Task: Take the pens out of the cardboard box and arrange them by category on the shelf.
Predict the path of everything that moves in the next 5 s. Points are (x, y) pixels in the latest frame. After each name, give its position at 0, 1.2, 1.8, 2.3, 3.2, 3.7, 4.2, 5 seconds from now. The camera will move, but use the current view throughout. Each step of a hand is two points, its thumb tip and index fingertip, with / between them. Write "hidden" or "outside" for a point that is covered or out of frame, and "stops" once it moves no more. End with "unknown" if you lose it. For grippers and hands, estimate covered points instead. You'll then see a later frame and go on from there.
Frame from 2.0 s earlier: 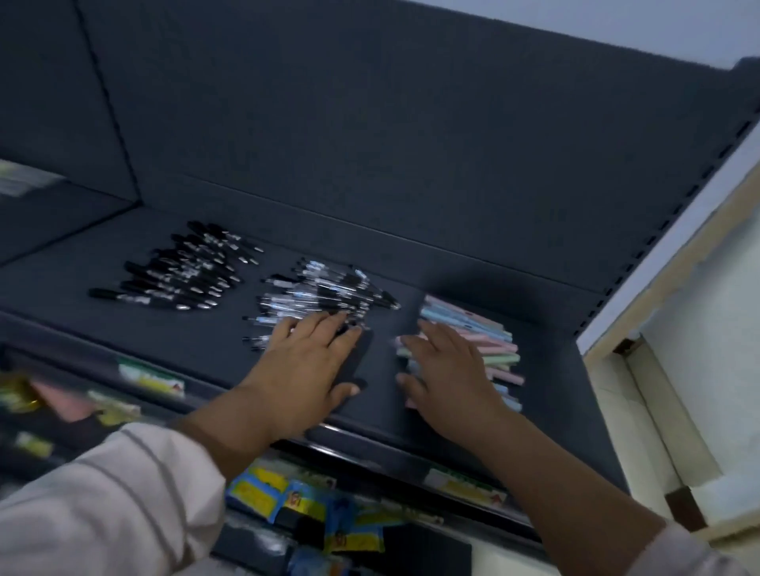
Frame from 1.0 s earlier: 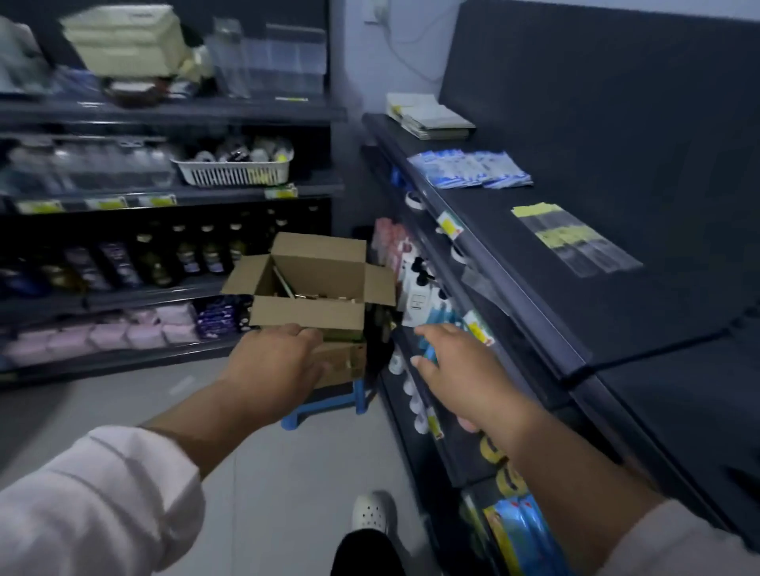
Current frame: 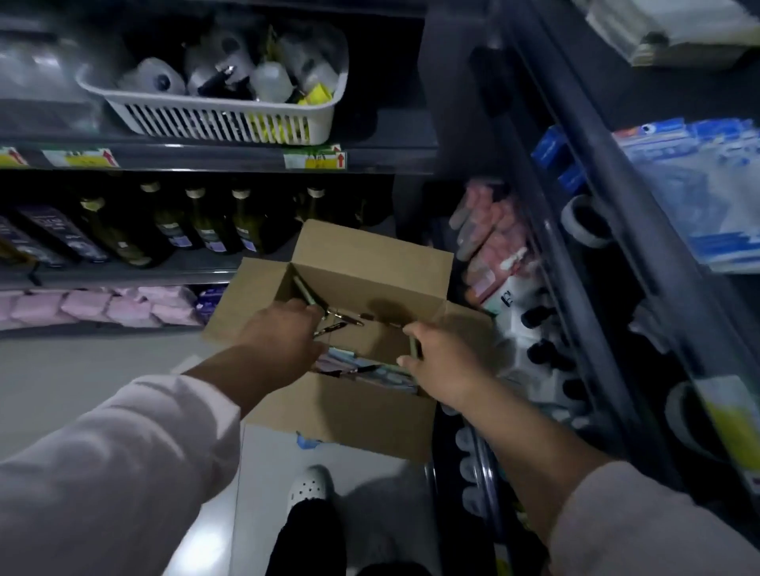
pink pen: hidden (339, 365) (333, 302) (321, 269) (464, 179) outside hidden hidden
pastel green pen: hidden hidden (341, 308) (333, 275) (492, 172) outside hidden hidden
black click pen: hidden (349, 374) (358, 338) (373, 292) (564, 254) outside hidden hidden
black click pen: hidden hidden hidden (330, 252) (570, 360) hidden hidden hidden
pastel blue pen: hidden (350, 357) (369, 319) (386, 283) (753, 304) hidden hidden hidden
pastel green pen: hidden hidden (369, 330) (395, 328) (662, 379) hidden hidden hidden
pastel green pen: hidden hidden hidden (413, 342) (617, 446) hidden hidden hidden
left hand: (326, 341)/(321, 313) (325, 370)/(330, 349) (334, 322)/(333, 323) (351, 284)/(343, 285) (545, 175)/(534, 180) unknown
right hand: (398, 354)/(403, 325) (363, 377)/(363, 361) (370, 345)/(367, 336) (376, 318)/(378, 314) (628, 337)/(642, 349) unknown

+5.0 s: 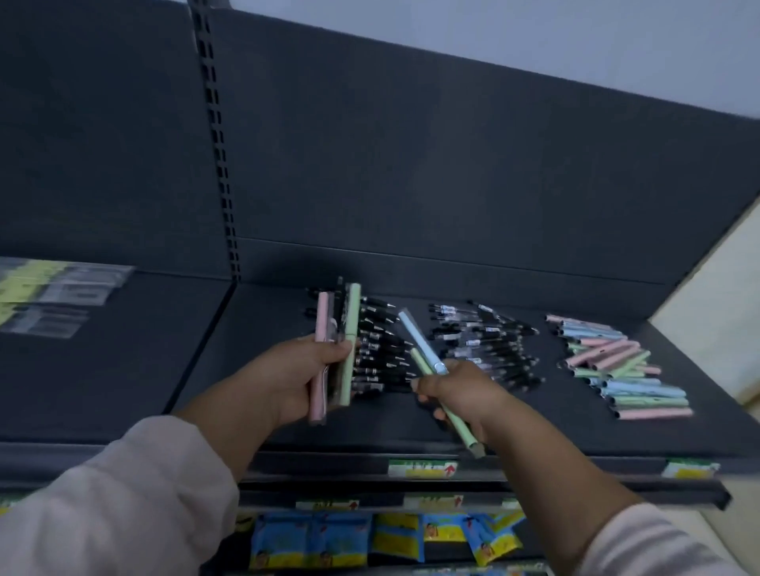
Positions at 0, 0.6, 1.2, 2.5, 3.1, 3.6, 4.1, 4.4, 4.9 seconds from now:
pink pen: (319, 356) (441, 324) (573, 339) (606, 339) (620, 331) (596, 330) (585, 327) stops
pastel green pen: (349, 343) (473, 311) (619, 351) (652, 357) hidden hidden hidden hidden hidden
black click pen: (337, 315) (430, 290) (561, 309) (596, 336) (608, 310) (587, 312) (575, 310) stops
pastel blue pen: (422, 342) (524, 297) (690, 309) (729, 314) (736, 307) (711, 305) (706, 299) (706, 300) (692, 301)
pastel green pen: (445, 401) (517, 353) (689, 356) (699, 359) (675, 318) (640, 338) (637, 332) (636, 331) (634, 349)
pastel green pen: (515, 464) (548, 383) (738, 373) (723, 345) stops
left hand: (357, 349)/(360, 349) (478, 313)/(470, 313) (589, 334)/(597, 334) (628, 365)/(617, 357) (652, 344)/(638, 338) (617, 342)/(611, 338) (603, 337)/(601, 335) (602, 335)/(595, 332) (605, 329)/(595, 330)
right hand: (413, 384)/(422, 379) (487, 331)/(481, 333) (657, 352)/(660, 342) (676, 339)/(681, 338) (669, 304)/(661, 302) (656, 328)/(656, 327) (658, 319)/(657, 321) (663, 315)/(659, 325) (669, 316)/(665, 329)

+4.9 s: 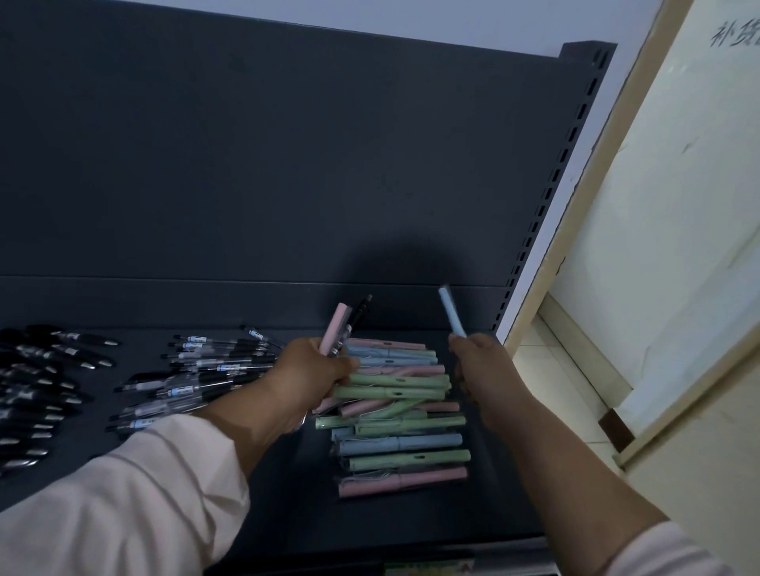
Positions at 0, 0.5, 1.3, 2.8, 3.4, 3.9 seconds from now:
pink pen: (324, 354) (340, 358) (318, 372) outside (132, 358) (379, 375)
black click pen: (348, 329) (362, 320) (345, 339) (38, 379) (6, 399) (6, 399)
pastel blue pen: (452, 314) (437, 333) (386, 407) stops
left hand: (356, 359)/(347, 360) (386, 352)/(377, 350) (352, 359)/(358, 359) outside (131, 375)/(121, 368) (342, 379)/(343, 364)
right hand: (450, 333)/(449, 351) (404, 331)/(413, 330) (426, 376)/(443, 359) (22, 366)/(19, 370) (156, 336)/(150, 331) (430, 370)/(413, 366)

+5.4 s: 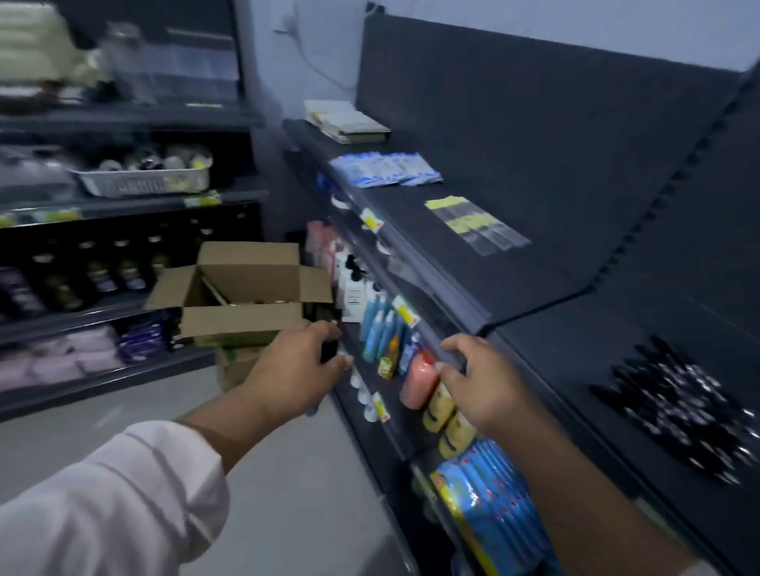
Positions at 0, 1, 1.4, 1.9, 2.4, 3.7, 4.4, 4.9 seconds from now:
bunch of pink, green and blue pens: hidden hidden hidden hidden (244, 331) (221, 266) (237, 202) (249, 172)
bunch of pink and blue pens: hidden hidden hidden hidden (267, 331) (268, 271) (264, 195) (285, 183)
left hand: (352, 349)/(340, 327) (223, 247)/(214, 247) (228, 269)/(219, 273) (237, 317)/(235, 310) (234, 333)/(232, 330) (230, 262)/(229, 264) (251, 193)/(253, 198) (269, 160)/(274, 170)
right hand: (439, 366)/(437, 352) (288, 249)/(288, 249) (273, 271)/(273, 271) (269, 315)/(270, 313) (270, 334)/(273, 328) (259, 275)/(258, 267) (250, 190)/(248, 186) (273, 175)/(268, 172)

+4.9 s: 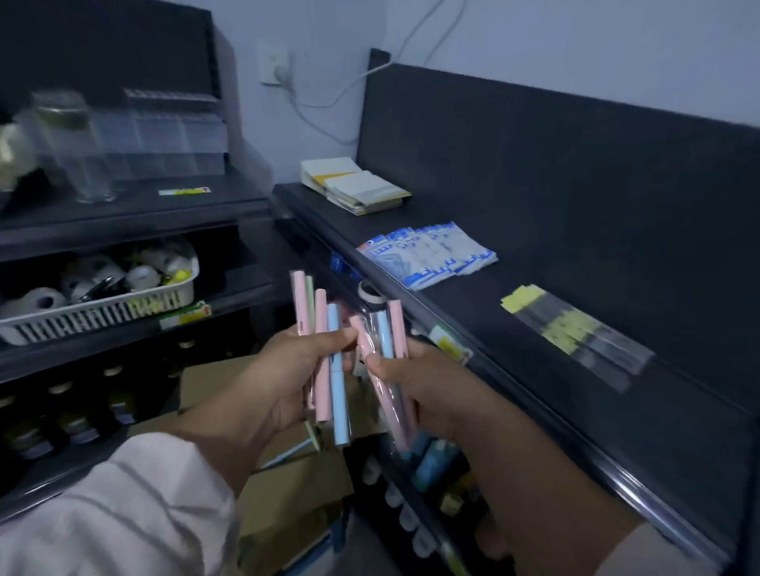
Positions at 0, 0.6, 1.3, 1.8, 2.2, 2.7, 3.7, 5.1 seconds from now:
bunch of pink, green and blue pens: (321, 354) (670, 552) hidden hidden hidden hidden outside hidden
bunch of pink and blue pens: (387, 371) outside hidden hidden hidden hidden hidden hidden
left hand: (357, 336)/(355, 339) (724, 539)/(725, 536) unknown
right hand: (366, 360)/(352, 350) outside unknown

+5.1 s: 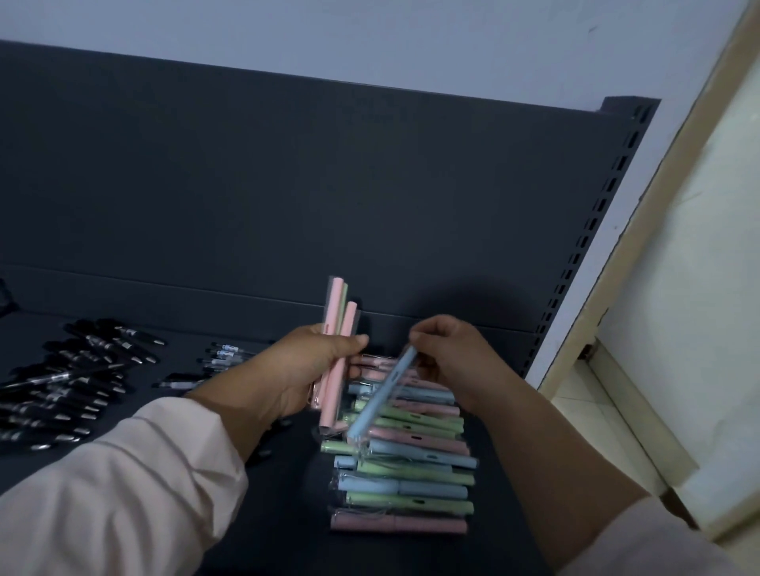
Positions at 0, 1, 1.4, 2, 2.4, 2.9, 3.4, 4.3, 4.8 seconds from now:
bunch of pink, green and blue pens: (336, 354) (341, 362) (356, 368) (362, 387) (401, 370) (417, 393) (417, 393) hidden hidden
left hand: (372, 342)/(363, 342) (369, 352)/(365, 353) (399, 372)/(391, 375) (396, 390)/(397, 400) (380, 394)/(372, 381) (362, 387)/(359, 373) (238, 450)/(212, 405) unknown
right hand: (411, 337)/(408, 338) (432, 364)/(431, 356) (385, 348)/(379, 341) (410, 326)/(400, 327) (431, 353)/(432, 356) (443, 367)/(445, 365) (311, 415)/(309, 369) unknown

